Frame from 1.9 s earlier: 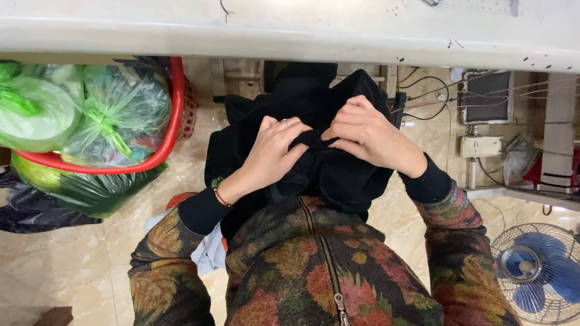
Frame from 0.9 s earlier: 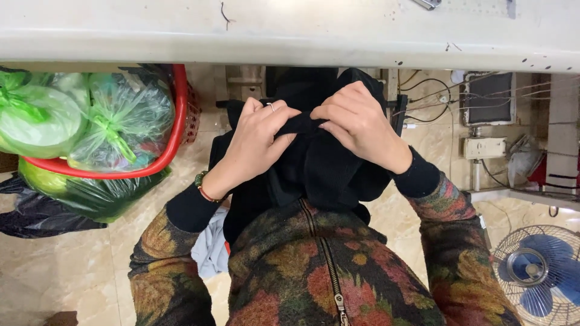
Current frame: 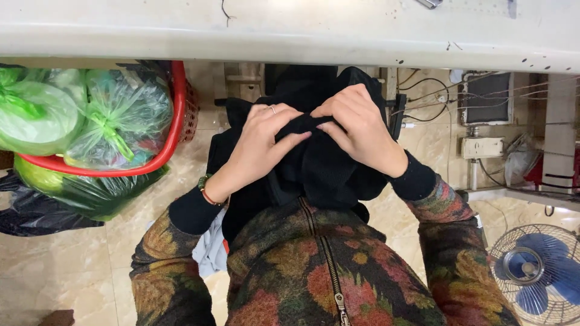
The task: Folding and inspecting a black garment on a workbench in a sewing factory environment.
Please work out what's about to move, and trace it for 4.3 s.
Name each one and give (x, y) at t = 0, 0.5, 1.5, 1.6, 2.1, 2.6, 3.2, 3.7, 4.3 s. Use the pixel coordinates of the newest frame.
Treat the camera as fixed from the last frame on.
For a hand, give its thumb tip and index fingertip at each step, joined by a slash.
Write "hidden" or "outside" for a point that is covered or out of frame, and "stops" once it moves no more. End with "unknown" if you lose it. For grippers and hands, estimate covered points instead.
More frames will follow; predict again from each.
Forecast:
left hand: (302, 132)/(306, 121) (291, 130)/(298, 124) (291, 122)/(290, 133) (290, 125)/(293, 128) (313, 131)/(313, 123) (317, 124)/(312, 122) (315, 117)/(314, 118) (299, 138)/(297, 129) (302, 124)/(302, 124)
right hand: (315, 122)/(312, 116) (322, 132)/(317, 124) (316, 115)/(317, 128) (313, 117)/(318, 128) (326, 135)/(323, 129) (322, 134)/(319, 119) (321, 131)/(326, 122) (321, 121)/(316, 121) (318, 123)/(314, 113)

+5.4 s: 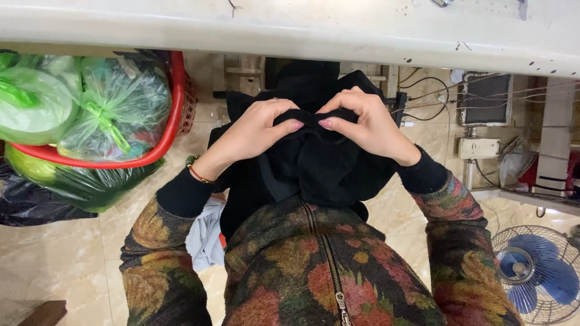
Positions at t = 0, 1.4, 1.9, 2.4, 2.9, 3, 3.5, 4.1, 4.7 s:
left hand: (301, 121)/(305, 122) (298, 105)/(295, 119) (295, 105)/(298, 112) (315, 132)/(314, 109) (327, 133)/(325, 127) (325, 129)/(328, 122) (312, 121)/(308, 122) (295, 133)/(293, 130) (312, 150)/(292, 162)
right hand: (320, 121)/(317, 113) (318, 107)/(310, 115) (310, 124)/(306, 125) (335, 129)/(331, 121) (331, 126)/(328, 106) (332, 122)/(331, 105) (345, 126)/(351, 97) (325, 122)/(319, 118) (340, 118)/(338, 113)

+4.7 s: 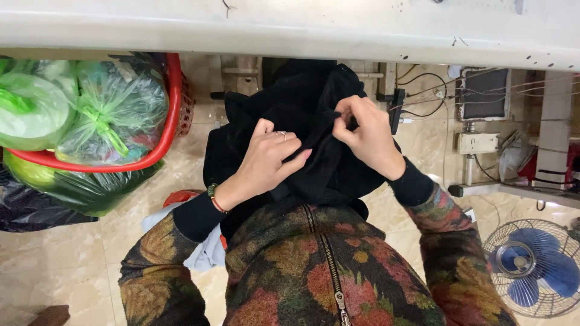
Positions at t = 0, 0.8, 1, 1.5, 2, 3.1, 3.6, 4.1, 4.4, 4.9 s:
black garment: (304, 138) (300, 136) (302, 135) (304, 143) (299, 146) (305, 140) (304, 142) (312, 160) (311, 152) (310, 152)
left hand: (309, 151)/(289, 163) (306, 160)/(285, 170) (306, 160)/(287, 173) (291, 190)/(271, 194) (305, 195)/(282, 201) (300, 209)/(274, 214) (290, 174)/(273, 185) (341, 143)/(335, 137) (315, 145)/(303, 139) (311, 140)/(308, 145)
right hand: (336, 118)/(334, 113) (323, 118)/(326, 118) (358, 88)/(364, 87) (342, 111)/(334, 104) (326, 129)/(331, 129) (352, 80)/(356, 76) (362, 86)/(367, 77) (347, 146)/(345, 138) (340, 132)/(337, 128) (330, 137)/(325, 131)

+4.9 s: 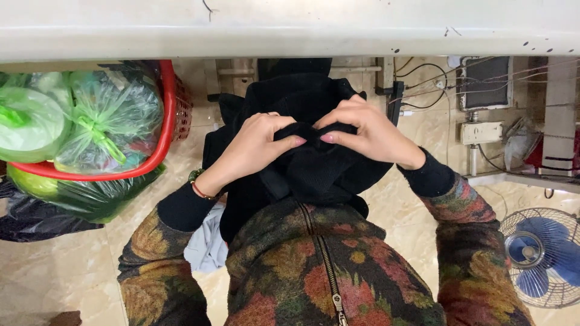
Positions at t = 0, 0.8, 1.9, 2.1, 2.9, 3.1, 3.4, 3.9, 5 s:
black garment: (304, 152) (302, 153) (301, 151) (303, 148) (297, 144) (297, 141) (301, 142) (303, 149) (300, 145)
left hand: (304, 140)/(301, 145) (307, 138)/(314, 109) (313, 133)/(312, 126) (305, 122)/(304, 120) (291, 119)/(292, 113) (290, 119)/(294, 112) (298, 131)/(300, 131) (308, 137)/(307, 128) (307, 119)/(306, 130)
right hand: (323, 136)/(318, 130) (321, 133)/(317, 126) (319, 142)/(320, 134) (323, 125)/(324, 120) (301, 141)/(307, 131) (305, 151)/(308, 111) (319, 128)/(313, 113) (324, 132)/(324, 126) (318, 141)/(313, 136)

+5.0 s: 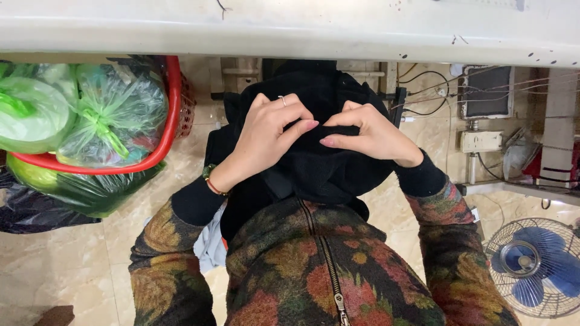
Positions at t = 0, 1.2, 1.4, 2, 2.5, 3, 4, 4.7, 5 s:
left hand: (314, 120)/(312, 131) (313, 134)/(315, 134) (319, 128)/(320, 133) (316, 127)/(318, 129) (315, 126)/(318, 124) (305, 118)/(307, 123) (307, 138)/(307, 118) (309, 125)/(307, 117) (307, 121)/(302, 123)
right hand: (323, 142)/(319, 137) (321, 135)/(321, 134) (324, 135)/(324, 133) (334, 147)/(330, 134) (329, 137)/(325, 130) (327, 134)/(323, 128) (325, 125)/(324, 125) stops

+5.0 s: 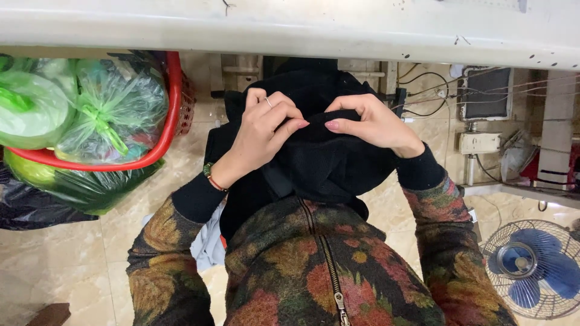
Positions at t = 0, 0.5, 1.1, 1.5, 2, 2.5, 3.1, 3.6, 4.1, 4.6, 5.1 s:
left hand: (309, 120)/(304, 122) (303, 147)/(292, 132) (305, 135)/(301, 131) (305, 137)/(304, 130) (306, 138)/(305, 135) (282, 117)/(288, 120) (276, 121)/(280, 133) (293, 121)/(285, 119) (288, 119)/(285, 112) (293, 126)/(293, 143) (301, 125)/(296, 122)
right hand: (325, 125)/(324, 127) (323, 128)/(322, 124) (319, 135)/(317, 128) (319, 136)/(316, 128) (324, 132)/(322, 123) (309, 125)/(307, 117) (303, 129)/(304, 133) (319, 128)/(304, 128) (317, 131)/(304, 127) (313, 128)/(309, 121) (317, 124)/(314, 112)

